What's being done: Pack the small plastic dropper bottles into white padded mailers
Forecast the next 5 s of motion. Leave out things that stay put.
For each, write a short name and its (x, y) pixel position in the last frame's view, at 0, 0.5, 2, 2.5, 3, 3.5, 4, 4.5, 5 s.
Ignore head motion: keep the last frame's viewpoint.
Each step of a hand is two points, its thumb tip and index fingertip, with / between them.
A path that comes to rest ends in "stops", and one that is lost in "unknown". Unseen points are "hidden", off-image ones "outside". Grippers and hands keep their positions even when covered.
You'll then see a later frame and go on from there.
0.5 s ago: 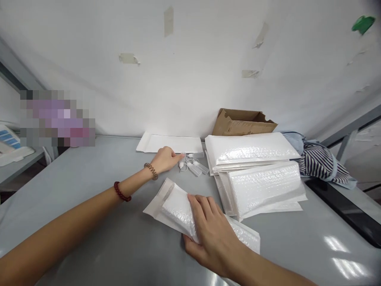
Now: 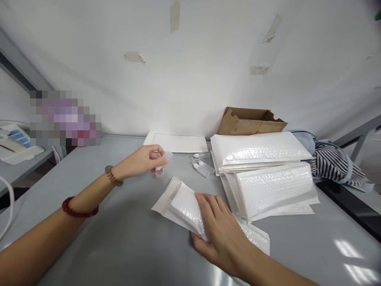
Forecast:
white padded mailer: (213, 227) (210, 225) (218, 230) (215, 232) (215, 231) (213, 226) (215, 226) (218, 229) (221, 231)
small plastic dropper bottle: (165, 158) (166, 190) hidden hidden hidden hidden hidden hidden hidden
left hand: (171, 162)/(167, 162) (170, 197)/(178, 189) (184, 202)/(184, 228) (176, 181)/(182, 230) (176, 181)/(193, 237) (164, 182)/(164, 189) (173, 202)/(162, 208) (176, 207)/(178, 207) (173, 214)/(183, 201)
right hand: (199, 231)/(192, 195) (196, 227)/(191, 193) (192, 240)/(187, 196) (192, 246)/(185, 203) (189, 248)/(184, 204) (188, 247)/(178, 215) (187, 248)/(174, 214) (190, 247)/(175, 212) (185, 254)/(169, 224)

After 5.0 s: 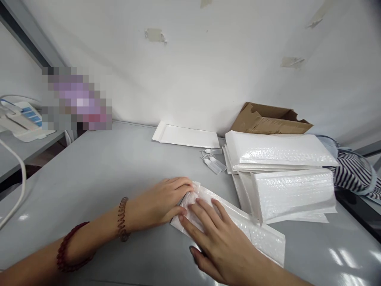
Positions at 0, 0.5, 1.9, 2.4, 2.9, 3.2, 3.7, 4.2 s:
white padded mailer: (229, 229) (230, 229) (324, 235) (330, 197) (300, 190) (299, 188) (313, 192) (313, 192)
flat white padded mailer: (186, 136) (186, 136) (186, 136) (186, 136) (186, 136) (186, 136) (187, 135) (151, 161)
left hand: (185, 208)/(195, 196) (186, 210)/(200, 193) (229, 209)/(229, 219) (265, 191)/(263, 203) (258, 175)/(250, 186) (234, 163)/(230, 178) (188, 145)/(187, 144) (140, 181)/(161, 178)
right hand: (195, 249)/(180, 218) (194, 243)/(181, 218) (366, 173)/(340, 165) unknown

